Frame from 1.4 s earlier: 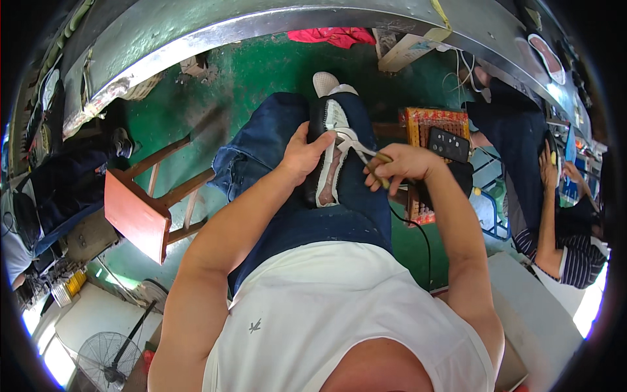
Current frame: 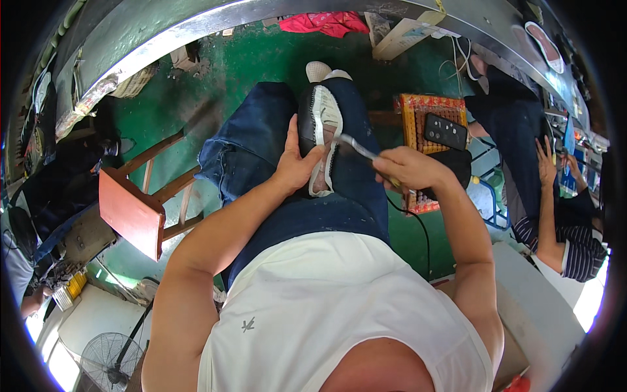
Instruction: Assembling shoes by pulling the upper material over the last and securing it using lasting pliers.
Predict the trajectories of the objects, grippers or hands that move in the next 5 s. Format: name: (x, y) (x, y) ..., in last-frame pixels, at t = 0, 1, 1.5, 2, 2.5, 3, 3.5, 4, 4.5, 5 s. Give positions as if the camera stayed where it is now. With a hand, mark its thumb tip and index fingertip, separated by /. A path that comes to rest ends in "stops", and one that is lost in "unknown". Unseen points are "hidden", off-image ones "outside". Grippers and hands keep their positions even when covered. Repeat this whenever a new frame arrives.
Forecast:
metal lasting pliers: (366, 154) (328, 165) (369, 152) (360, 147) (365, 125) (361, 114) (357, 141) (362, 152) outside outside
black loafer on olive last: (320, 140) (319, 143) (307, 136) outside outside outside stops
left hand: (322, 148)/(295, 115) (317, 177)/(286, 132) (301, 138)/(300, 118) (164, 17)/outside unknown
right hand: (373, 167)/(382, 184) (340, 180)/(353, 176) (373, 154)/(365, 169) (368, 153)/(362, 169) (373, 128)/(367, 146) (369, 115)/(364, 135) (366, 144)/(360, 163) (362, 176)/(369, 178) (338, 15)/outside outside

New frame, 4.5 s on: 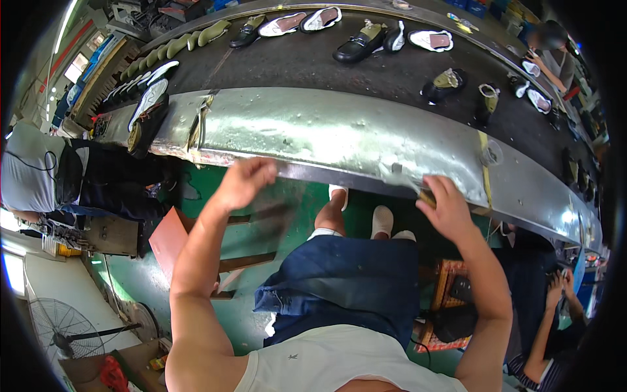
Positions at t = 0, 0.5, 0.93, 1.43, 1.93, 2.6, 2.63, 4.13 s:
metal lasting pliers: (415, 189) (411, 138) (414, 153) (400, 147) (380, 127) (394, 268) (396, 270) (387, 295)
black loafer on olive last: (282, 24) (282, 24) (282, 24) (291, 23) (304, 44) (305, 127) (308, 132) (364, 287)
black loafer on olive last: (248, 31) (248, 31) (248, 31) (260, 23) (268, 50) (252, 90) (254, 92) (266, 117)
left hand: (273, 171)/(273, 169) (249, 61)/(240, 55) (237, 42)/(236, 31) (276, 31)/(255, 30) (271, 65)/(249, 64) (306, 100)/(292, 80) (308, 101)/(295, 82) (366, 256)/(370, 237)
right hand: (421, 205)/(427, 179) (416, 150)/(419, 126) (422, 155)/(421, 135) (413, 150)/(409, 127) (395, 140)/(398, 120) (388, 290)/(395, 277) (389, 293)/(396, 280) (389, 300)/(378, 299)

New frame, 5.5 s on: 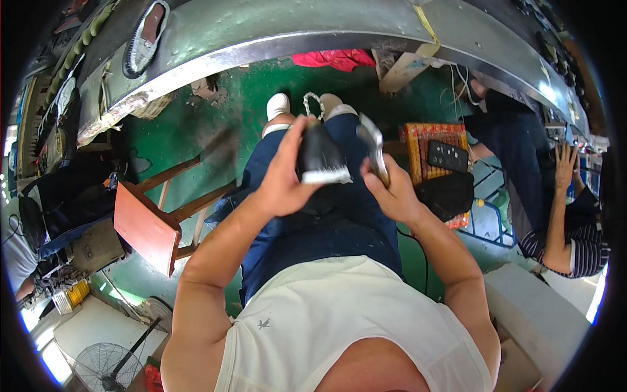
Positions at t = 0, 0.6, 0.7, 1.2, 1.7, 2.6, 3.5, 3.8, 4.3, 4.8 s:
metal lasting pliers: (374, 149) (352, 131) (356, 132) (337, 121) (357, 156) (348, 187) (361, 173) (358, 141) (348, 151) (387, 170)
black loafer on olive last: (321, 152) (333, 178) (335, 175) (332, 157) (325, 172) (340, 173) (338, 167) (335, 162) (331, 167) (316, 152)
left hand: (322, 174)/(304, 118) (328, 203)/(329, 141) (329, 199)/(330, 136) (332, 188)/(316, 139) (309, 165)/(315, 170) (329, 197)/(318, 168) (323, 176)/(324, 153) (330, 179)/(334, 153) (321, 185)/(305, 161) (305, 168)/(295, 126)
right hand: (362, 180)/(361, 167) (341, 162)/(342, 147) (341, 170)/(346, 143) (332, 176)/(347, 124) (341, 181)/(344, 172) (380, 193)/(376, 178) (372, 184)/(375, 173) (365, 168)/(376, 169) (357, 174)/(366, 178) (382, 189)/(379, 191)

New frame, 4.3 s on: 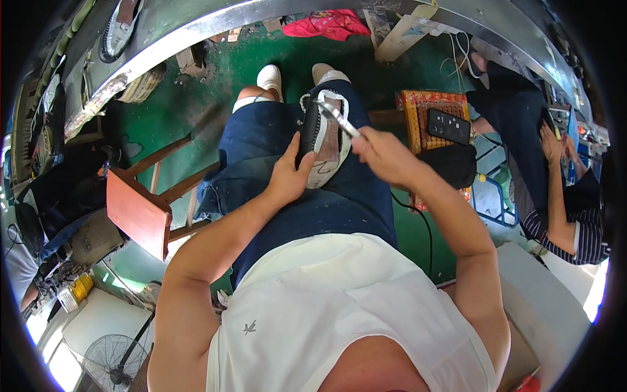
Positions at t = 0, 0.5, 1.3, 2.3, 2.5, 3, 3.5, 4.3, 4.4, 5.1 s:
metal lasting pliers: (342, 121) (385, 141) (353, 141) (343, 148) (360, 147) (347, 111) (358, 156) (363, 171) (355, 154) (354, 139)
black loafer on olive last: (324, 138) (305, 120) (330, 146) (323, 144) (323, 144) (324, 144) (322, 145) (329, 144) (331, 142) outside
left hand: (313, 157)/(296, 132) (293, 137)/(281, 92) (311, 144)/(312, 138) (319, 137)/(315, 108) (321, 136)/(324, 112) (325, 139)/(306, 110) (328, 137)/(326, 120) (322, 175)/(305, 139) (324, 175)/(304, 136) outside
right hand: (351, 145)/(361, 149) (379, 161)/(376, 163) (374, 164)/(378, 157) (342, 164)/(342, 172) (365, 158)/(361, 170) (351, 124)/(358, 141) (372, 182)/(379, 179) (375, 192)/(383, 193) (368, 187)/(376, 187) (359, 149)/(360, 162)

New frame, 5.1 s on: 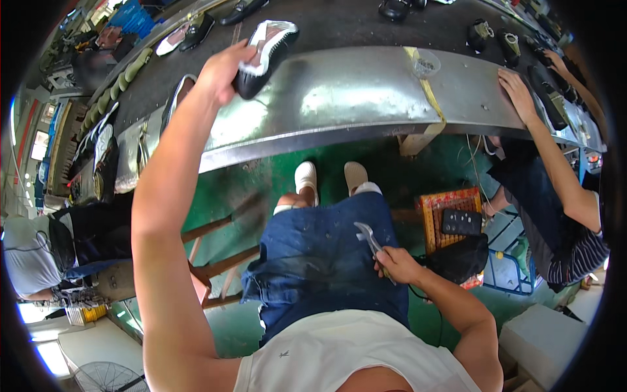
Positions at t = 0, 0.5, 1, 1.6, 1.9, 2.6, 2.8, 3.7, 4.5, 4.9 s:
metal lasting pliers: (374, 245) (375, 240) (376, 243) (351, 248) (354, 237) (365, 245) (364, 245) (360, 199) (364, 269) (355, 272)
black loafer on olive last: (264, 56) (266, 37) (266, 37) hidden hidden hidden hidden hidden hidden hidden
black loafer on olive last: (177, 102) (183, 125) (193, 157) (330, 247) (331, 246) (344, 281) (344, 281) (340, 239) (353, 252) (352, 252)
left hand: (253, 51)/(249, 46) (226, 58)/(223, 45) (170, 124)/(187, 116) (319, 224)/(319, 204) (322, 221)/(322, 201) (344, 299)/(331, 258) (343, 302)/(329, 258) (332, 250)/(329, 235) (350, 275)/(340, 250) (349, 279)/(340, 247)
right hand: (378, 254)/(379, 264) (381, 248)/(377, 258) (380, 250)/(377, 260) (354, 272)/(351, 267) (354, 257)/(356, 252) (351, 271)/(350, 259) (350, 267)/(349, 256) (341, 244)/(358, 212) (388, 281)/(378, 265) (379, 285)/(378, 278)

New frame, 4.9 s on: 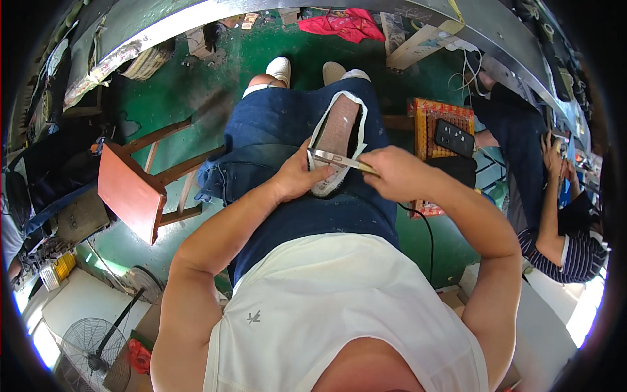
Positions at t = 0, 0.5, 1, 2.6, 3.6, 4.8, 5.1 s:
metal lasting pliers: (345, 162) (353, 158) (347, 156) (388, 141) (347, 138) (356, 108) (372, 114)
black loafer on olive last: (336, 143) (343, 144) (327, 133) (311, 107) (328, 142) (334, 142) (333, 142)
left hand: (334, 172)/(324, 135) (326, 141)/(337, 135) (299, 126)/(306, 127) (315, 105)/(296, 67) (317, 120)/(315, 117) (343, 122)/(325, 118) (344, 125)/(313, 118)
right hand: (374, 181)/(372, 172) (386, 185)/(389, 172) (357, 183)/(358, 170) (383, 155)/(376, 151) (352, 161)/(363, 162) (364, 123)/(373, 133) (373, 135)/(384, 146)

